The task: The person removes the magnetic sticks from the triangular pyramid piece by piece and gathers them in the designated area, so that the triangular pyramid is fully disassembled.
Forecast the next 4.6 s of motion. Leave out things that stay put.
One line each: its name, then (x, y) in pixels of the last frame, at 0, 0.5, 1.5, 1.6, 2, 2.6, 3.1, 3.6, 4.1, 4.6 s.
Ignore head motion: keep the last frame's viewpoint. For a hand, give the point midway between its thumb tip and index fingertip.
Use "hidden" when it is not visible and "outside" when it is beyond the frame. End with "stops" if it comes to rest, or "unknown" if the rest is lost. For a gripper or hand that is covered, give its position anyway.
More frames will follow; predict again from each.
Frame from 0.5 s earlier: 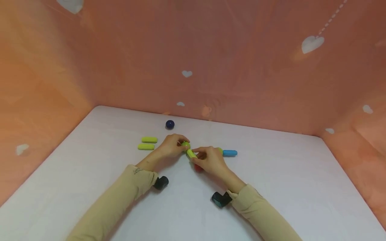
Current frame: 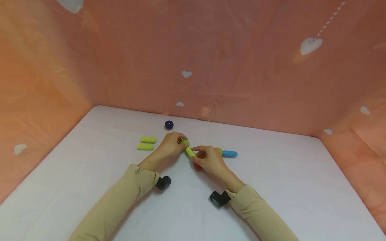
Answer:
green magnetic ball: (185, 143) (177, 134) (168, 132) (166, 130) (160, 123) (159, 124) (158, 124) (153, 124) stops
left hand: (185, 143) (178, 134) (167, 132) (164, 130) (157, 122) (157, 122) (155, 123) (158, 127) (168, 133) (184, 150)
right hand: (189, 154) (192, 155) (191, 155) (191, 155) (191, 155) (191, 156) (193, 154) (197, 157) (198, 161) (199, 163)

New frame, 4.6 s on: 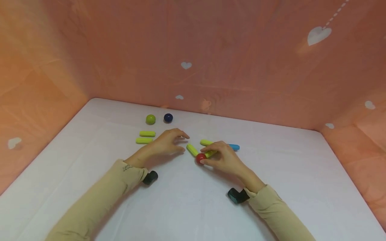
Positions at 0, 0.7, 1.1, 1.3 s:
left hand: (184, 145) (187, 153) (187, 155) (187, 156)

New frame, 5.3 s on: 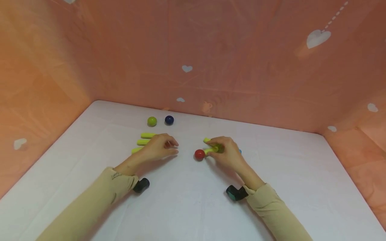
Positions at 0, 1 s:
left hand: (175, 149) (197, 153)

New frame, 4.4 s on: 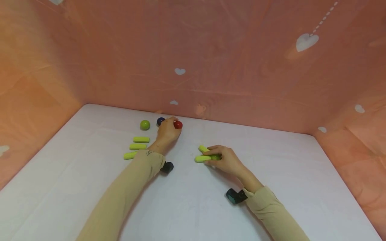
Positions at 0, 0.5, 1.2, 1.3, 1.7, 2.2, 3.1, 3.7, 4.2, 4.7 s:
red magnetic ball: (178, 125) (177, 127) (173, 131) stops
yellow-green magnetic stick: (204, 149) (204, 149) (205, 150) (205, 150) (205, 150) (202, 153) (197, 156) (200, 158) (188, 158) (173, 157)
yellow-green magnetic stick: (203, 159) (203, 159) (203, 158) (203, 158) (203, 159) (202, 162) (200, 166) stops
left hand: (176, 124) (175, 125) (174, 130) (173, 130) (177, 134) (184, 145) (192, 157) (195, 159) (184, 159) (170, 159)
right hand: (202, 159) (206, 156) (212, 156) (212, 156) (211, 155) (209, 157) (205, 158) stops

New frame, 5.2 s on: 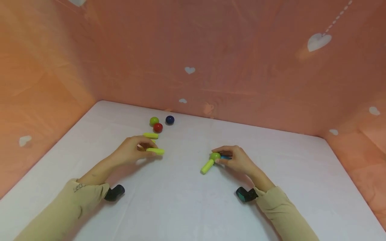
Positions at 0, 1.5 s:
yellow-green magnetic stick: (156, 151) (141, 153)
left hand: (153, 152) (142, 151)

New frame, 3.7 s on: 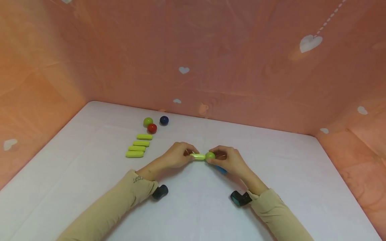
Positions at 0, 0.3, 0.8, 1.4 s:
yellow-green magnetic stick: (198, 157) (199, 158) (199, 158) (185, 157)
left hand: (193, 157) (194, 158) (194, 159) (179, 157)

